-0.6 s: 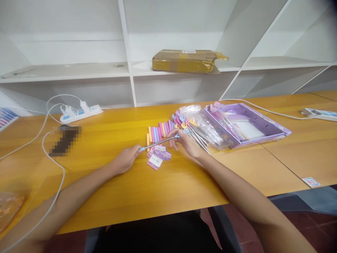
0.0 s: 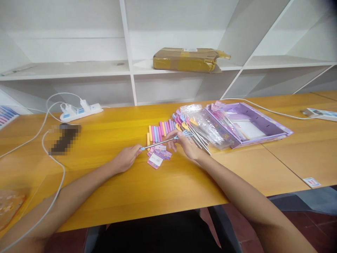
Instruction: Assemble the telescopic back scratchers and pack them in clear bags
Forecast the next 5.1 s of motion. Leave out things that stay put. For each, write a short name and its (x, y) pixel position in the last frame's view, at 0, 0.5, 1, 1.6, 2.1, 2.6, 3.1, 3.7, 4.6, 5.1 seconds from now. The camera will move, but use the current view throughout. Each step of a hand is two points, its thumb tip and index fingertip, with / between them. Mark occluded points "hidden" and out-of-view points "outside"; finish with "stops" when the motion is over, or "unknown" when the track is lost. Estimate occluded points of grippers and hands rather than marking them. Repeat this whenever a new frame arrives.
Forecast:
blue telescopic back scratcher: (162, 142) (161, 143) (160, 143) (159, 144) (159, 145) (158, 145) (157, 146) (155, 147) (153, 150) (152, 152)
right hand: (178, 132)/(168, 140) (176, 133)/(166, 141) (175, 134)/(164, 143) (174, 136)/(162, 144) (172, 137)/(162, 145) (170, 138)/(160, 145) (168, 139)/(157, 147) (165, 141)/(155, 148) (159, 146)/(147, 149) (158, 149)/(146, 152)

